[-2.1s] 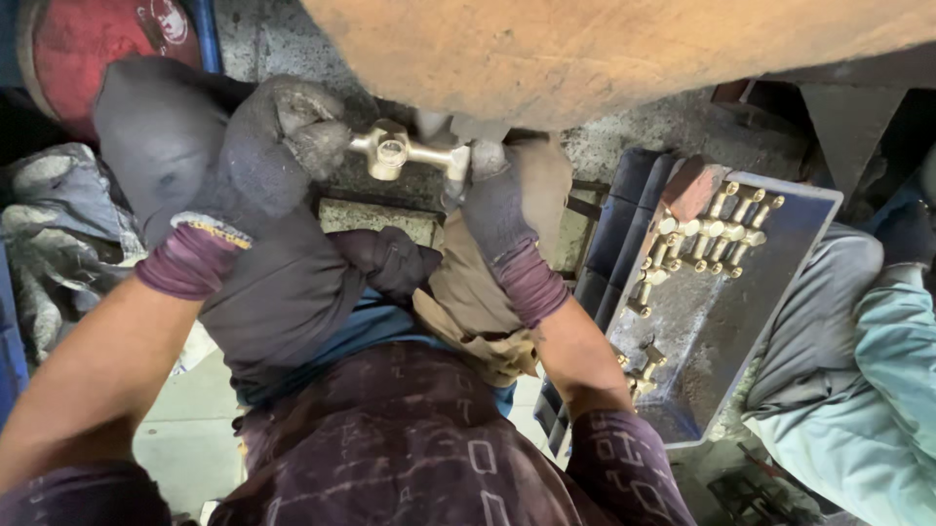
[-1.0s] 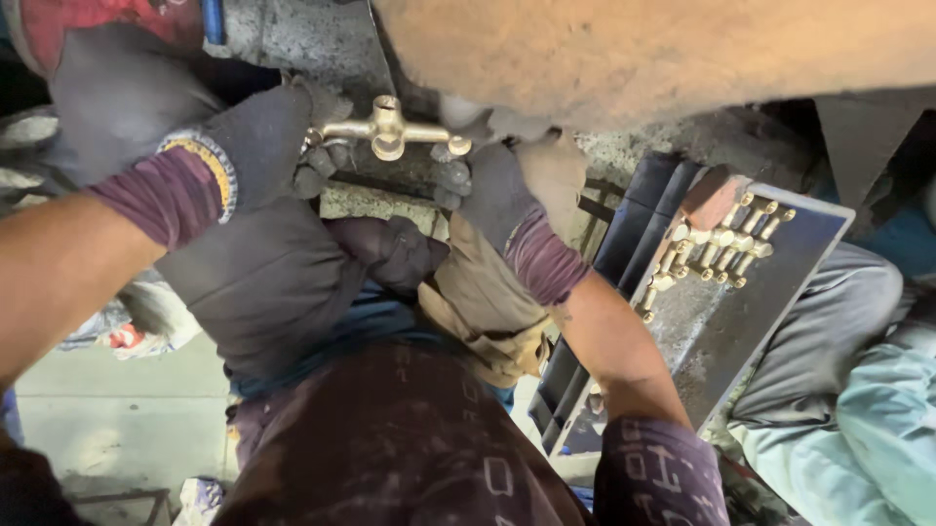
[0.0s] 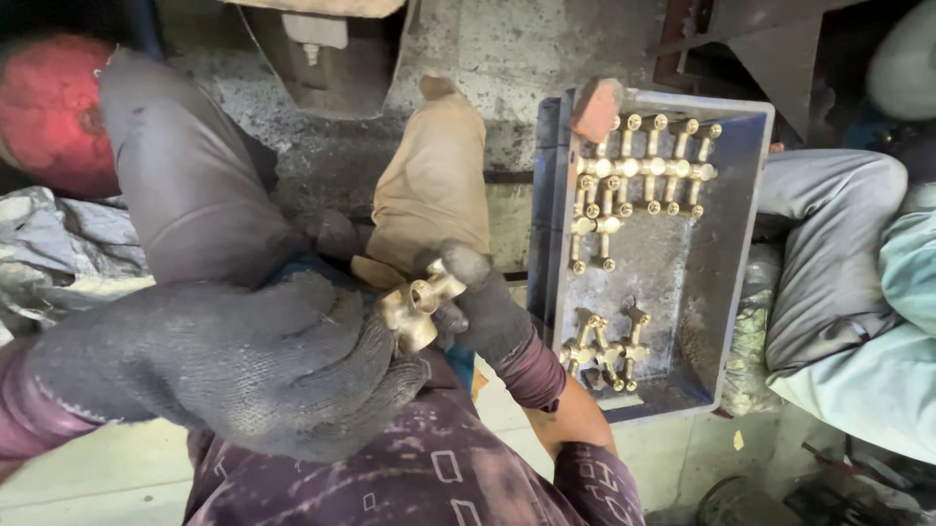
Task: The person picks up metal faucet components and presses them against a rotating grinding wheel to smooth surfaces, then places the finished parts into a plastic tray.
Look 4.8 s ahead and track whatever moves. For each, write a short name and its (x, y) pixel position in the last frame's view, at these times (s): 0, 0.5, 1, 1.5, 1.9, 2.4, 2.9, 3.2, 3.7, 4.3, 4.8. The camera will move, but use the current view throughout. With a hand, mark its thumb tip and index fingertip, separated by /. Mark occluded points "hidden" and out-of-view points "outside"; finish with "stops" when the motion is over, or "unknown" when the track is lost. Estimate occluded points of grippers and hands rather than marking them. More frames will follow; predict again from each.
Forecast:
brass faucet body: (411, 311) (391, 217) (276, 48) (293, 49) (274, 42) (263, 37) (172, 11) (379, 73) (337, 92) (343, 97) (346, 116)
left hand: (359, 319)/(360, 262) (355, 195)/(339, 143) outside (259, 17)/outside (264, 20)/(264, 21) (241, 38)/(245, 28) (44, 2)/outside (254, 97)/(200, 23) (282, 101)/(247, 45) (304, 89)/(290, 62) (278, 130)/(283, 123)
right hand: (465, 250)/(439, 277) (471, 260)/(439, 246) (337, 114)/(322, 119) (294, 69)/(291, 80) (295, 65)/(292, 70) (310, 46)/(298, 65) (286, 81)/(276, 57) (335, 22)/(338, 5) (407, 113)/(399, 85) (416, 114)/(412, 109) (431, 100)/(406, 106)

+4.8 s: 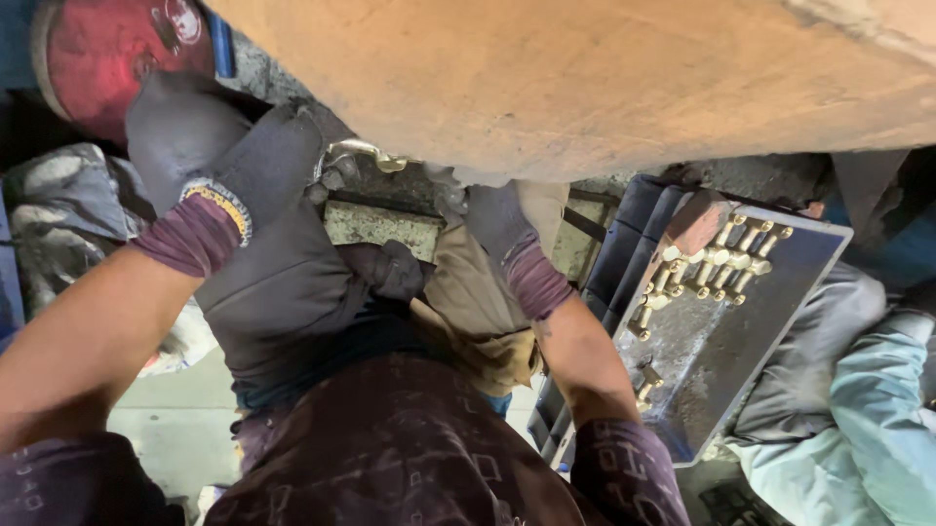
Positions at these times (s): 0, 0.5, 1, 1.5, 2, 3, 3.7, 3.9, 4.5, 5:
brass faucet body: (383, 156) (392, 151) (387, 164) (378, 160) (386, 220) (477, 390) (565, 458) (554, 457) (543, 425) (500, 382)
left hand: (305, 161)/(313, 154) (337, 143)/(336, 137) (337, 164)/(341, 152) (294, 164)/(299, 148) (329, 240)/(339, 244) (437, 399)/(441, 372) (638, 394)/(657, 383) (590, 411)/(617, 374) (582, 314)/(613, 291) (467, 382)/(469, 348)
right hand: (477, 155)/(449, 154) (457, 185)/(470, 179) (445, 193)/(441, 185) (448, 178)/(432, 181) (474, 198)/(447, 227) (523, 394)/(519, 378) (501, 482)/(527, 485) (511, 476)/(548, 478) (496, 473)/(540, 482) (605, 442)/(601, 388)

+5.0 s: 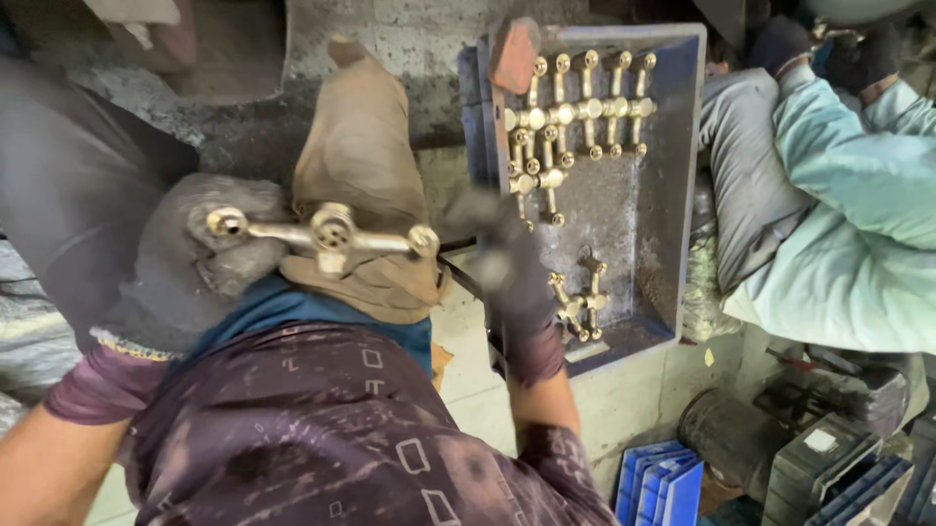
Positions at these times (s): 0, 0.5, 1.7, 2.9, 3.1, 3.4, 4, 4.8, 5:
brass faucet body: (332, 237) (185, 112) (221, 104) (198, 90) (205, 85) (248, 153) (203, 116) (172, 86) (185, 92)
reddish-brown polishing compound block: (515, 56) (497, 38) (367, 66) (533, 35) stops
left hand: (286, 242)/(270, 204) (150, 137)/(104, 102) (185, 137)/(157, 105) (178, 105)/(146, 76) (191, 94)/(154, 75) (216, 173)/(184, 137) (157, 144)/(115, 97) (98, 84)/(95, 77) (94, 119)/(119, 81)
right hand: (474, 261)/(461, 215) (464, 48)/(483, 40) (326, 66)/(347, 31) (553, 145)/(561, 135) (497, 156)/(507, 146) (448, 185)/(443, 164) (302, 121)/(285, 83) (272, 86)/(266, 81) (273, 82)/(260, 91)

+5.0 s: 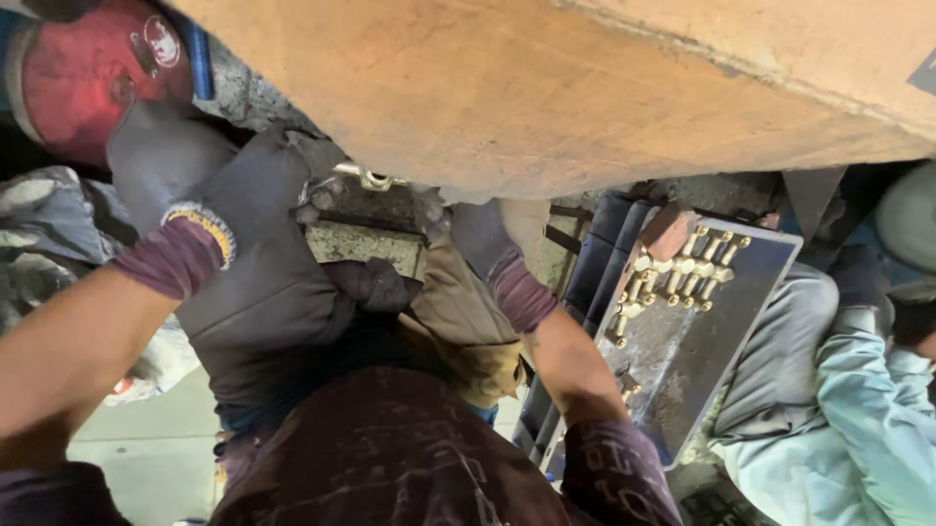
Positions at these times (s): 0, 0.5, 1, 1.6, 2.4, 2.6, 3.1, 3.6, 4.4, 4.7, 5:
brass faucet body: (376, 177) (380, 171) (378, 179) (366, 164) (380, 196) (381, 186) (379, 168) (395, 191) (339, 164) (384, 179) (416, 308)
left hand: (300, 185)/(331, 157) (336, 160)/(321, 129) (326, 168)/(317, 154) (293, 164)/(299, 150) (343, 204)/(333, 163) (343, 194)/(332, 159) (310, 183)/(325, 174) (347, 196)/(339, 154) (307, 184)/(333, 174) (325, 194)/(332, 193) (378, 341)/(372, 290)
right hand: (446, 186)/(430, 185) (451, 196)/(449, 177) (452, 191)/(439, 190) (452, 154)/(427, 159) (448, 209)/(445, 195) (448, 208)/(446, 201) (440, 211)/(448, 200) (467, 202)/(463, 191) (461, 174)/(438, 177) (450, 185)/(434, 206) (462, 268)/(450, 308)

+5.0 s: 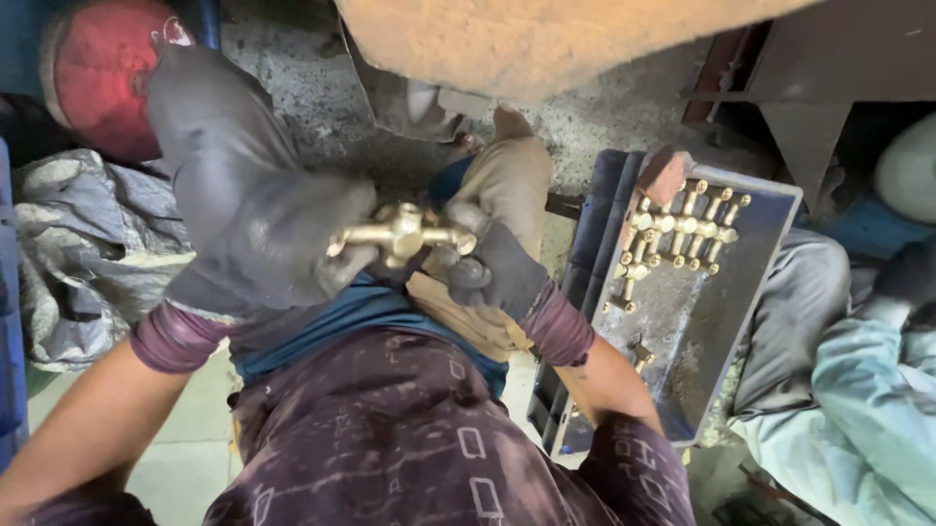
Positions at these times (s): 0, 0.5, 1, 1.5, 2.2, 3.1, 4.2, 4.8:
brass faucet body: (405, 234) (408, 242) (381, 116) (368, 134) (374, 134) (362, 148) stops
left hand: (365, 248)/(358, 191) (371, 261)/(358, 201) (346, 132)/(333, 89) (329, 120)/(325, 110) (333, 107)/(326, 99) (278, 125)/(300, 104) (336, 146)/(326, 112) (317, 123)/(326, 122)
right hand: (453, 210)/(441, 247) (473, 265)/(472, 236) (440, 148)/(448, 128) (440, 142)/(427, 156) (451, 140)/(430, 154) (451, 136)/(417, 146) (433, 165)/(440, 147) (440, 177)/(431, 162)

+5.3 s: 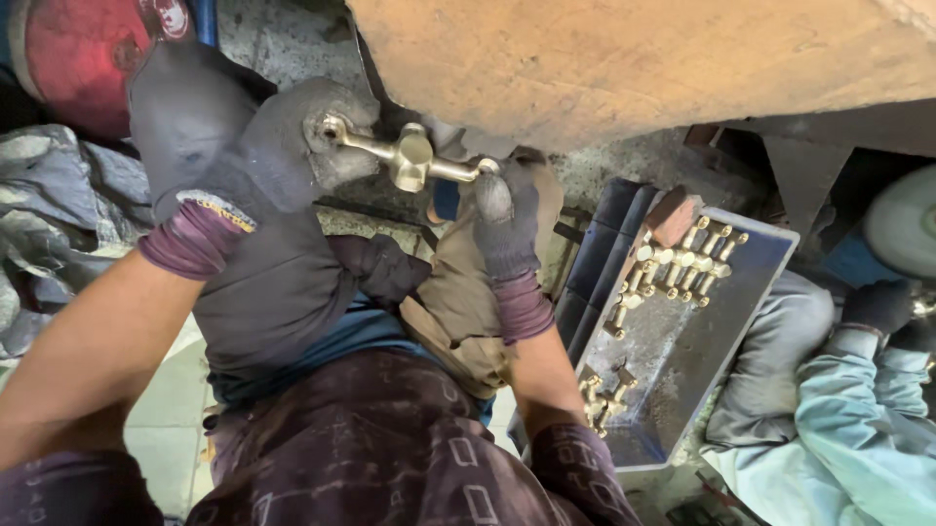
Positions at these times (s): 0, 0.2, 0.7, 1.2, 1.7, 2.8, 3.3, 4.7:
brass faucet body: (411, 156) (408, 159) (395, 155) (396, 131) (494, 304) (535, 382) (566, 349) (423, 166)
left hand: (369, 160)/(364, 114) (371, 162)/(367, 114) (323, 153)/(345, 140) (333, 136)/(343, 128) (461, 347)/(456, 319) (520, 346)/(519, 319) (499, 350)/(511, 311) (417, 206)/(403, 151)
right hand: (477, 181)/(481, 162) (472, 182)/(476, 169) (475, 166)/(457, 175) (450, 171)/(439, 175) (486, 339)/(478, 284) (599, 425)/(564, 369) (620, 341)/(602, 323) (513, 130)/(529, 104)

